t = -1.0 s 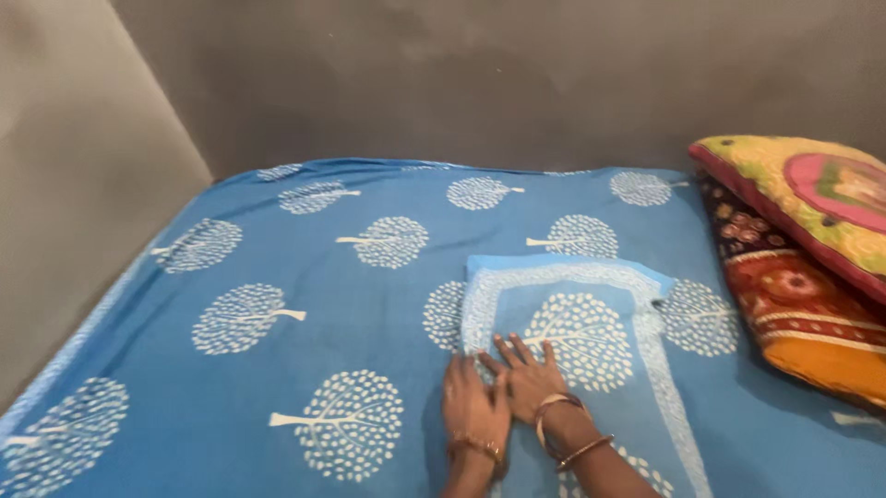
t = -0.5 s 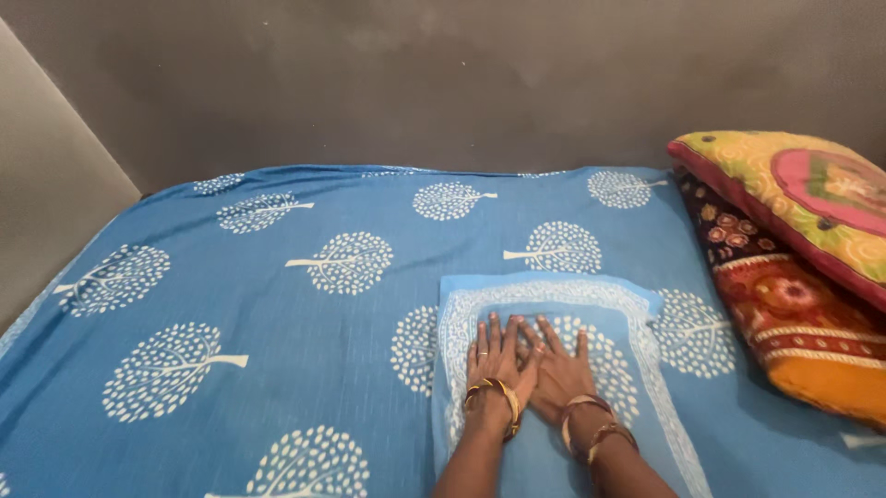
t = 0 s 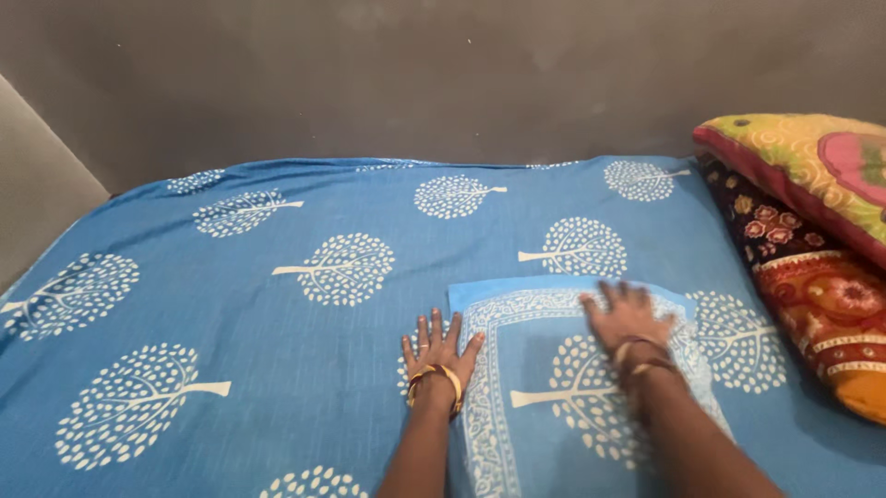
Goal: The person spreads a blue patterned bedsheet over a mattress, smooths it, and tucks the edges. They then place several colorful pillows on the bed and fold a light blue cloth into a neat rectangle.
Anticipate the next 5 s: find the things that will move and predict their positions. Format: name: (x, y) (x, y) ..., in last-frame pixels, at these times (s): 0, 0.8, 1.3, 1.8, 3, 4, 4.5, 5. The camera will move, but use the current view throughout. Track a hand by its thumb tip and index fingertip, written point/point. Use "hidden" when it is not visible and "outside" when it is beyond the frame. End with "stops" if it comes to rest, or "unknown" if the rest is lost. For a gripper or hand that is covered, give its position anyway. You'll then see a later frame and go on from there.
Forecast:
light blue tree-patterned pillow: (598, 436) (585, 450) outside outside hidden hidden hidden hidden
left hand: (482, 337)/(455, 313) (471, 460)/(450, 478) outside outside outside unknown
right hand: (582, 300)/(601, 279) (646, 443)/(684, 406) outside/(486, 439) outside outside unknown

